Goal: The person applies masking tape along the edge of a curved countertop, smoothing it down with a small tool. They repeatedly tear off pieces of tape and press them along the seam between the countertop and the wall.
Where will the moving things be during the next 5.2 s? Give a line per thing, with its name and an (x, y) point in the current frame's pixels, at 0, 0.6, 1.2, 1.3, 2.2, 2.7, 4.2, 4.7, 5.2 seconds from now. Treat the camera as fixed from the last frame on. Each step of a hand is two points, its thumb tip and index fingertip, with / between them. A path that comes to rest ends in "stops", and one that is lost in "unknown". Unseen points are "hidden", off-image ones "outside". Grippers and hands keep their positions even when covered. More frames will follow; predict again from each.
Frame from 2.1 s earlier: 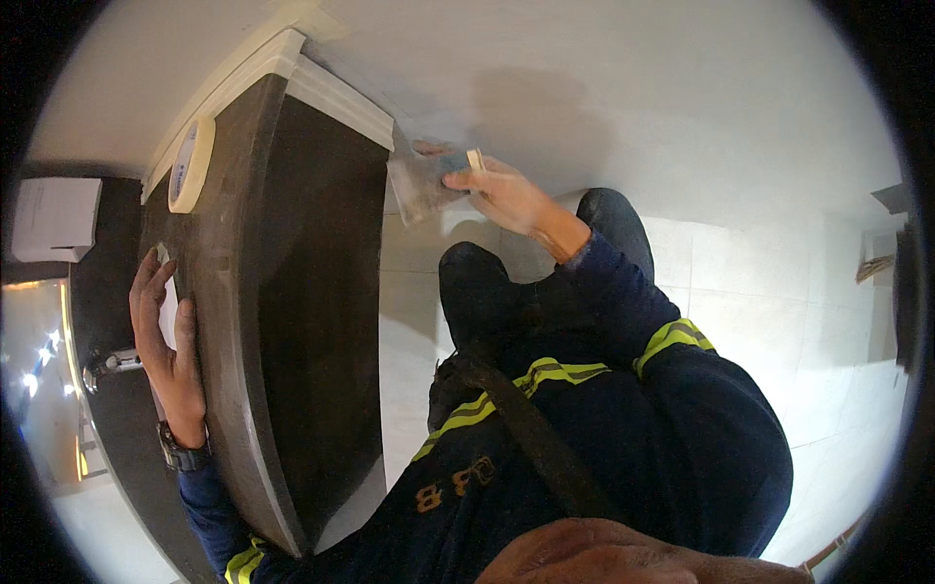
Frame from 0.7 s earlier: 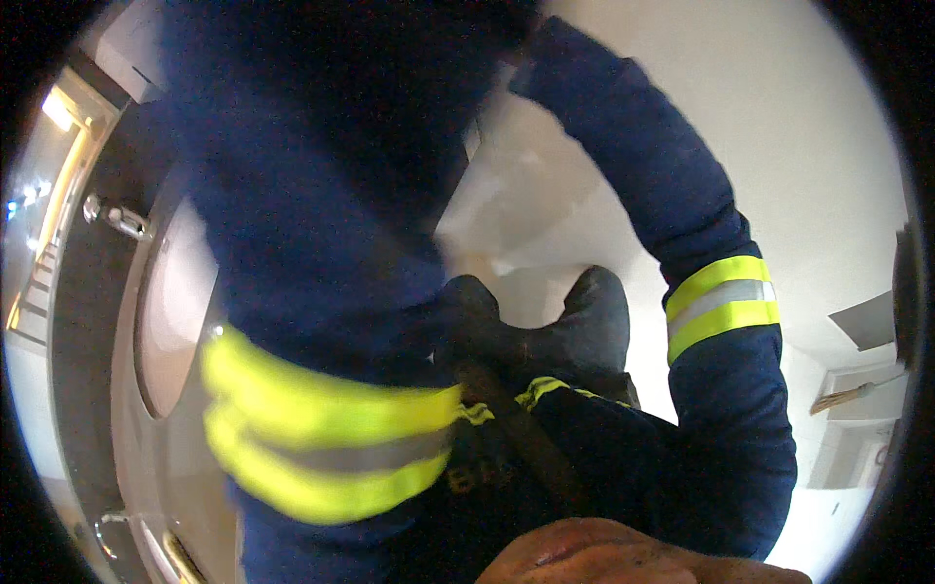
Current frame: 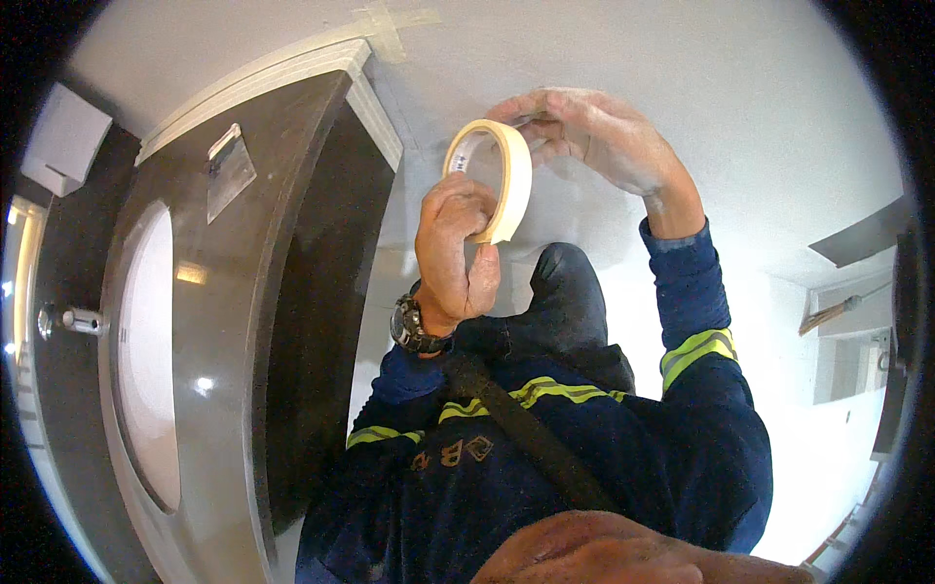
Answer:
masking tape roll: (486, 181) (493, 169) (516, 240) (517, 242) (475, 235) (461, 232) hidden (431, 216) (451, 221)
left hand: (494, 239)/(489, 214) (511, 223)/(495, 160) (479, 214)/(474, 188) (479, 213)/(468, 181) (460, 214)/(434, 185) (484, 240)/(483, 210) (423, 209)/(409, 185) (434, 211)/(417, 187) (459, 226)/(449, 201)
right hand: (545, 102)/(494, 111) (531, 162)/(521, 120) (529, 219)/(505, 197) (523, 228)/(504, 210) (476, 190)/(474, 181) (474, 91)/(483, 78) (354, 128)/(349, 62) (410, 95)/(397, 62) (431, 104)/(414, 90)

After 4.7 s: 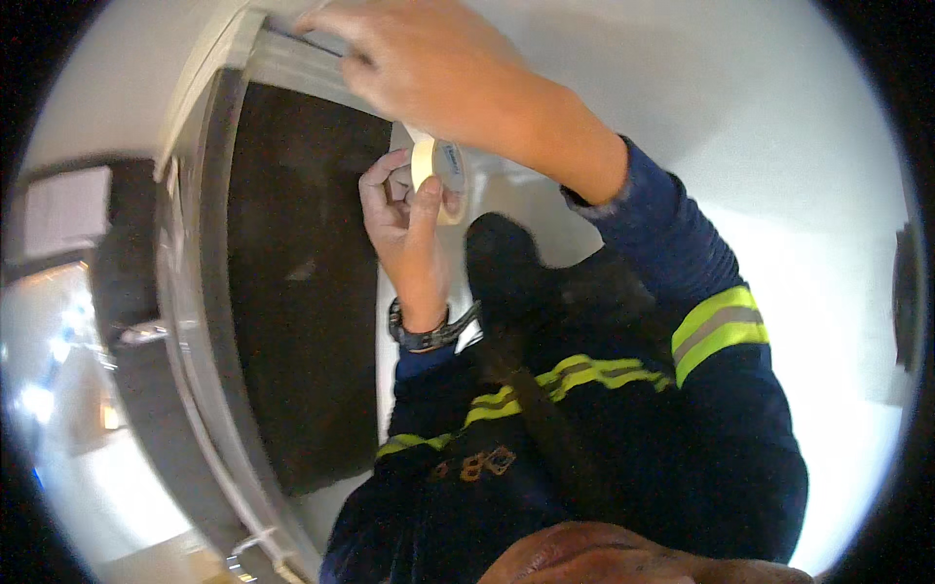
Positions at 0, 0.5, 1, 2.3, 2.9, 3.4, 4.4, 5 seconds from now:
masking tape roll: (437, 175) (454, 184) (496, 207) (496, 223) hidden hidden (525, 252) (517, 243)
torn strip of masking tape: hidden hidden hidden hidden hidden hidden (250, 181) (351, 176)
left hand: (428, 177)/(408, 150) (469, 186)/(449, 158) (431, 179)/(463, 142) (515, 210)/(514, 202) (522, 223)/(528, 214) (525, 219)/(527, 216) (516, 203)/(541, 200) (504, 195)/(525, 192)
right hand: (344, 61)/(316, 28) (375, 61)/(349, 53) outside (524, 166)/(543, 154) (573, 149)/(574, 122) (541, 225)/(544, 214) (169, 227)/(173, 205) (134, 224)/(132, 220)

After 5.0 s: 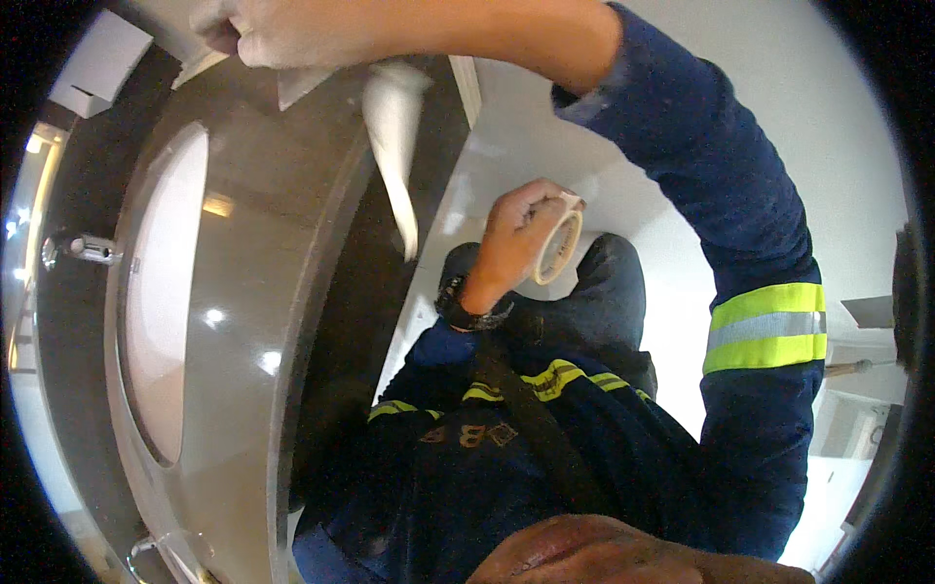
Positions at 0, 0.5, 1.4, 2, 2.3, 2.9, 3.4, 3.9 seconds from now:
masking tape roll: (557, 242) (554, 217) (534, 183) (504, 186) (501, 190) (511, 188) (496, 184) (495, 181)
torn strip of masking tape: (394, 153) (589, 322) stops
left hand: (562, 201)/(572, 205) (537, 178)/(550, 168) (538, 203)/(529, 156) (507, 194)/(513, 168) (502, 182)/(508, 159) stops
right hand: (268, 31)/(242, 38) (556, 118)/(551, 104) (537, 97)/(544, 90) (500, 25)/(499, 10) (509, 45)/(507, 34) (521, 68)/(520, 58) (507, 54)/(502, 37) (516, 58)/(503, 33)

